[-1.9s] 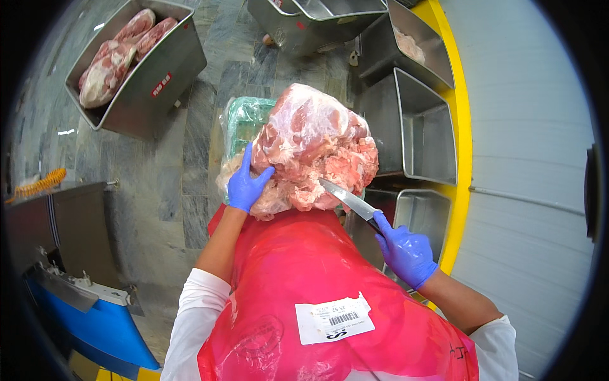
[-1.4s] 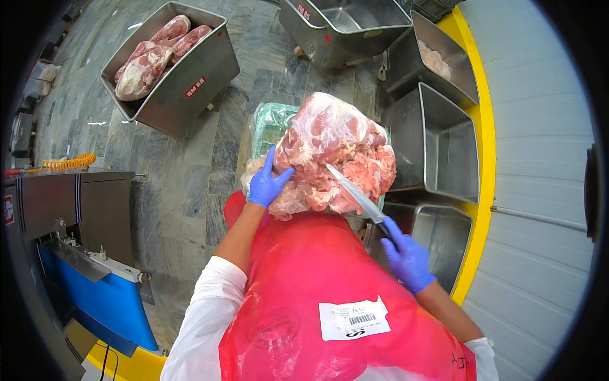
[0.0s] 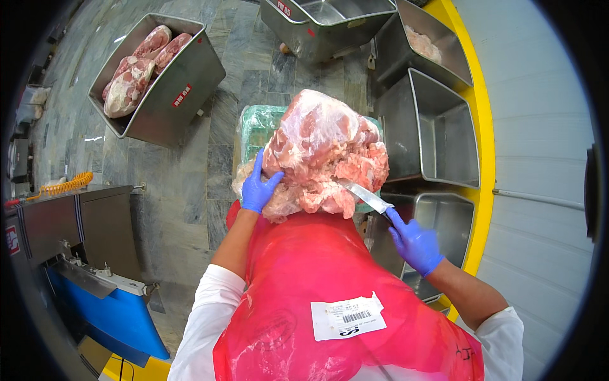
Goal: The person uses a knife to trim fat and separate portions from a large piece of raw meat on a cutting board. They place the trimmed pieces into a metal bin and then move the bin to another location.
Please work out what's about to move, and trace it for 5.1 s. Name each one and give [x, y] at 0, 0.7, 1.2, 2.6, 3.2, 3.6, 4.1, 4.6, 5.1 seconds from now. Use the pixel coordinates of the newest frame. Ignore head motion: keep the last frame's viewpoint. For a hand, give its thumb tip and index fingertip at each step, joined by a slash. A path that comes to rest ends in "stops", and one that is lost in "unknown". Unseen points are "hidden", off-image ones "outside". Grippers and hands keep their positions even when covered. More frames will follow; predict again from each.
black-handled butcher knife: [373, 200] [373, 200] [373, 200] [378, 196] [364, 203] [359, 205] [376, 192] [363, 203] [381, 208]
right hand: [392, 233]/[389, 209] [389, 231]/[390, 212] [390, 230]/[390, 212] [400, 222]/[394, 201] [383, 234]/[383, 215] [369, 236]/[374, 218] [405, 216]/[398, 193] [375, 234]/[378, 215] [403, 242]/[404, 218]

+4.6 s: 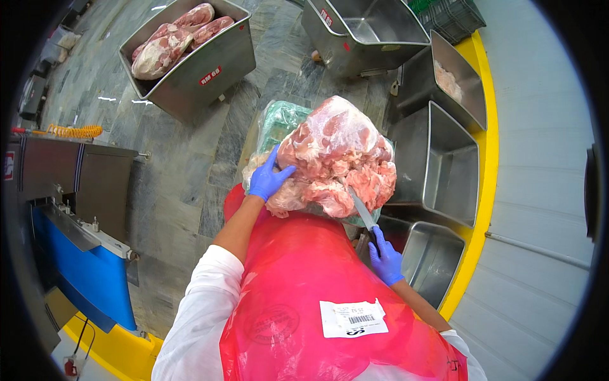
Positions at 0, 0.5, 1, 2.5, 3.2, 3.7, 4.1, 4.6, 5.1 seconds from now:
black-handled butcher knife: [364, 213] [383, 219] [381, 190] [378, 223] [377, 208] [363, 218] [380, 214] [373, 209] [375, 216]
left hand: [294, 170]/[276, 145] [295, 171]/[276, 146] [298, 170]/[280, 146] [335, 174]/[323, 173] [313, 182]/[305, 182] [328, 216]/[327, 204] [318, 210]/[318, 195] [311, 201]/[310, 194] [308, 195]/[302, 196]
right hand: [370, 246]/[377, 227] [398, 255]/[403, 232] [401, 210]/[400, 195] [387, 257]/[393, 236] [398, 237]/[397, 217] [366, 249]/[373, 231] [397, 256]/[401, 235] [396, 254]/[401, 227] [390, 254]/[394, 233]

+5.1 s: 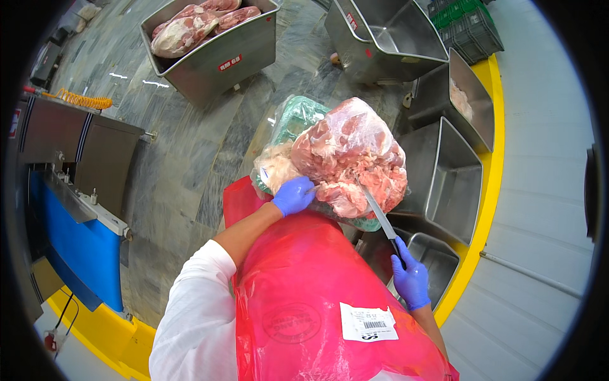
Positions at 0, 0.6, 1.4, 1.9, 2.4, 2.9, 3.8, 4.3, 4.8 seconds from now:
black-handled butcher knife: [383, 220] [379, 222] [387, 199] [379, 217] [384, 216] [389, 195] [373, 196] [374, 188] [382, 194]
left hand: [316, 192]/[310, 193] [312, 167]/[305, 175] [342, 223]/[349, 194] [340, 227]/[344, 206] [336, 227]/[341, 209] [334, 230]/[339, 214] [340, 240]/[353, 220] [299, 161]/[288, 139] [324, 188]/[319, 167]
right hand: [393, 259]/[399, 239] [390, 258]/[396, 239] [411, 226]/[407, 206] [389, 254]/[395, 234] [399, 256]/[404, 233] [408, 218]/[405, 202] [409, 223]/[402, 204] [414, 206]/[408, 196] [426, 218]/[418, 201]

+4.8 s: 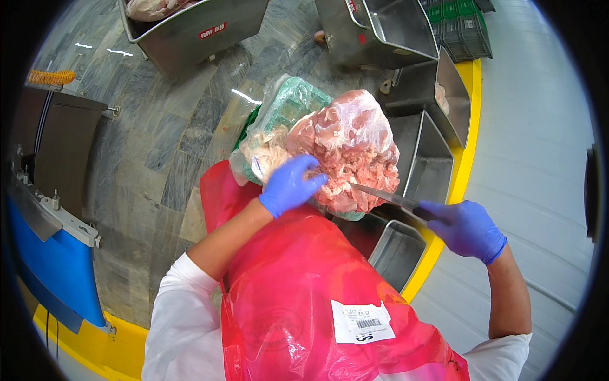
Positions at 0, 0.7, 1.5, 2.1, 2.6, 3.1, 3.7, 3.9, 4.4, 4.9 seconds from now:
black-handled butcher knife: [392, 198] [399, 208] [391, 245] [382, 256] [379, 234] [369, 228] [357, 216] [358, 215] [358, 214] [372, 230]
large piece of raw meat: [346, 150] [346, 150] [355, 151] [350, 152] [360, 160] [351, 149] [350, 148] [349, 144] [344, 147] [351, 147]
left hand: [322, 182]/[316, 157] [362, 237]/[371, 216] [358, 188]/[374, 165] [367, 185]/[367, 160] [375, 137]/[384, 102] [339, 124]/[324, 105] [337, 125]/[321, 109] [337, 119]/[317, 100] [300, 187]/[291, 166] [294, 156]/[295, 150]
right hand: [434, 226]/[426, 208] [430, 248]/[429, 224] [396, 282]/[403, 265] [389, 293]/[397, 273] [390, 277]/[392, 254] [379, 272]/[379, 245] [371, 246]/[368, 225] [368, 243]/[368, 224] [371, 244]/[368, 224] [394, 269]/[391, 251]

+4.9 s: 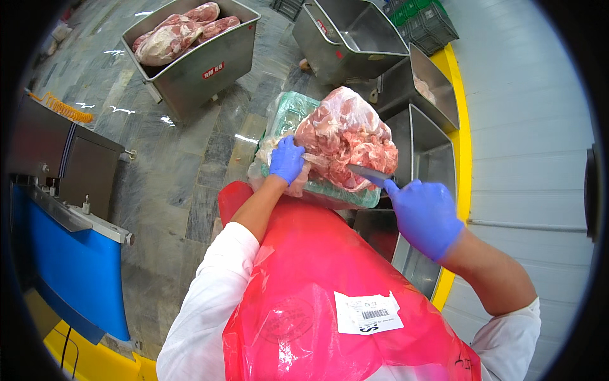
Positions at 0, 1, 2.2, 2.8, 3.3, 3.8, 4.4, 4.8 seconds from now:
black-handled butcher knife: [373, 175] [371, 170] [376, 180] [373, 169] [363, 143] [362, 168] [358, 207] [336, 217]
left hand: [300, 157]/[300, 152] [303, 156]/[302, 154] [296, 157]/[292, 152] [300, 162]/[290, 136] [298, 161]/[290, 133] [301, 157]/[293, 132] [343, 129]/[347, 111] unknown
right hand: [404, 206]/[397, 191] [405, 190]/[385, 169] [406, 209]/[394, 188] [409, 187]/[390, 173] [382, 138]/[376, 141] [379, 177]/[377, 170] [362, 236]/[371, 223] [332, 243]/[342, 234]

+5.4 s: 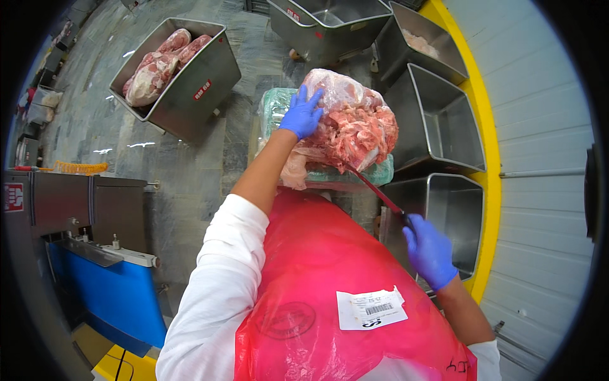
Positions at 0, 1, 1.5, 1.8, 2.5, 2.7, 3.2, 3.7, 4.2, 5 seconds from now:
black-handled butcher knife: [384, 198] [377, 135] [356, 125] [351, 120] [358, 163] [371, 167] [373, 149] [370, 147] [370, 147] [373, 151]
left hand: [321, 110]/[319, 89] [296, 163]/[280, 142] [313, 106]/[292, 89] [312, 116]/[296, 99] [331, 117]/[304, 94] [327, 117]/[301, 94] [309, 122]/[292, 103] [319, 120]/[300, 103] stops
right hand: [406, 232]/[411, 221] [404, 135]/[402, 131] [376, 123]/[379, 111] [365, 116]/[365, 102] [378, 181]/[379, 179] [405, 189]/[403, 177] [408, 161]/[402, 144] [414, 161]/[404, 142] [411, 162]/[405, 145] [403, 166]/[400, 148]

